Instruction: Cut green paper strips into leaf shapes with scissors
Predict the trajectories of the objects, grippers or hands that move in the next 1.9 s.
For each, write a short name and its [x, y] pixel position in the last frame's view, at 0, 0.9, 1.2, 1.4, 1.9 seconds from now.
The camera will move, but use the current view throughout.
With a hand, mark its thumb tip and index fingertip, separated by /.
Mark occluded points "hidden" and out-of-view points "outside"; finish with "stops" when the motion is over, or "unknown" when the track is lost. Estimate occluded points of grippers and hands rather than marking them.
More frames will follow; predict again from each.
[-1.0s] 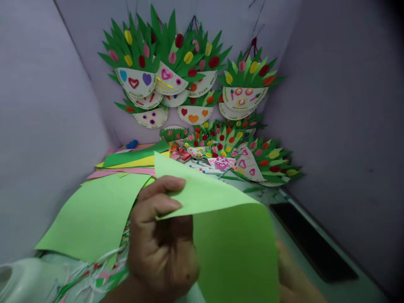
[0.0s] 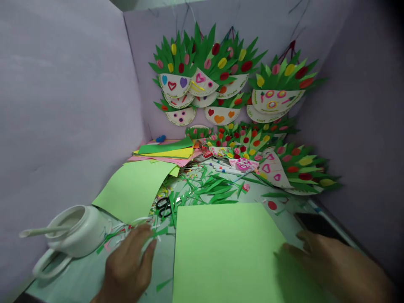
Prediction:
light green paper sheet: [133, 189] [133, 177] [136, 174] [129, 175] [147, 166]
stack of colored paper sheets: [165, 151] [162, 147] [160, 148] stops
left hand: [154, 244]/[158, 235] [144, 194]/[152, 181] [144, 193]/[152, 180] [152, 182]/[157, 172] [173, 161]/[173, 160]

